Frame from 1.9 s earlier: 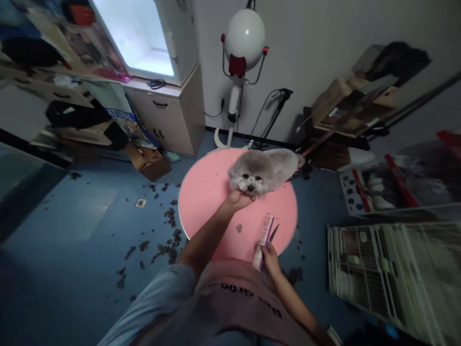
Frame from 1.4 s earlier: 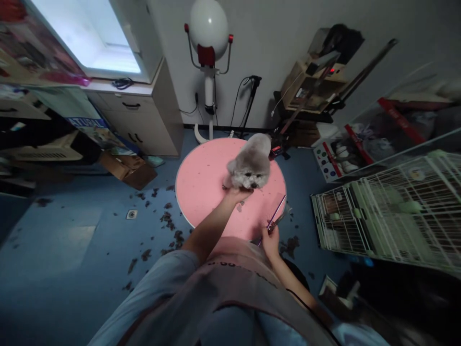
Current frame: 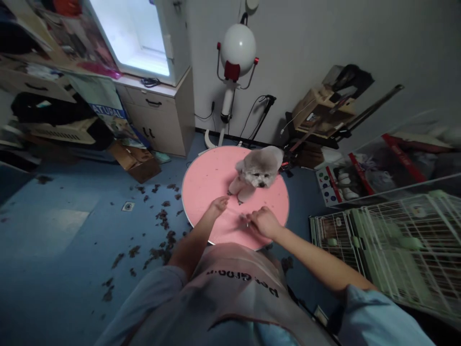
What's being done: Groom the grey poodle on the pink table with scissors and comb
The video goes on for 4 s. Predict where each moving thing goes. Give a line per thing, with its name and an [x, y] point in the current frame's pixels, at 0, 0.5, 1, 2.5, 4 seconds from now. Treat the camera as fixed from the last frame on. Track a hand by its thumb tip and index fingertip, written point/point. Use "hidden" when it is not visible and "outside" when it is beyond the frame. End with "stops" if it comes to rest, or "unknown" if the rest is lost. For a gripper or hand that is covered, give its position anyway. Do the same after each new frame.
metal grooming scissors: [246, 222] [262, 205] [267, 234] hidden [233, 212]
purple and silver grooming comb: [236, 214] [255, 184] [273, 221] [264, 194] [299, 251]
right hand: [255, 216]/[251, 213] [262, 213]/[258, 207] [259, 229]/[262, 223] [239, 201]/[240, 197] [233, 213]/[234, 206]

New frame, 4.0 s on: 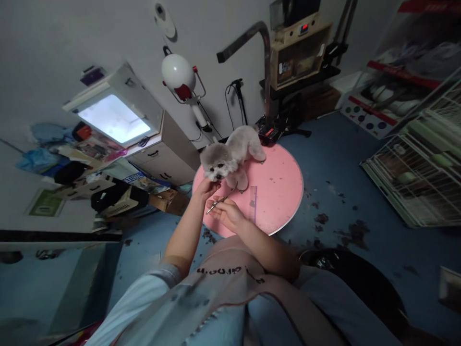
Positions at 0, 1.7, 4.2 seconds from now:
grey poodle: [230, 157] [233, 157] [206, 171]
left hand: [219, 176]/[218, 174] [228, 184]/[228, 183] [221, 180]/[229, 183]
right hand: [214, 206]/[215, 199] [238, 171]/[237, 176] [246, 187]/[244, 180]

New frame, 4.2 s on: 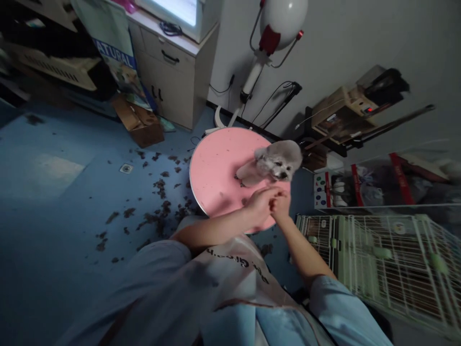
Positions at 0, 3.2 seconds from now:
grey poodle: [270, 163] [276, 152]
left hand: [284, 187]/[283, 192] [272, 158]/[277, 156]
right hand: [263, 191]/[265, 184] [258, 216]/[255, 219]

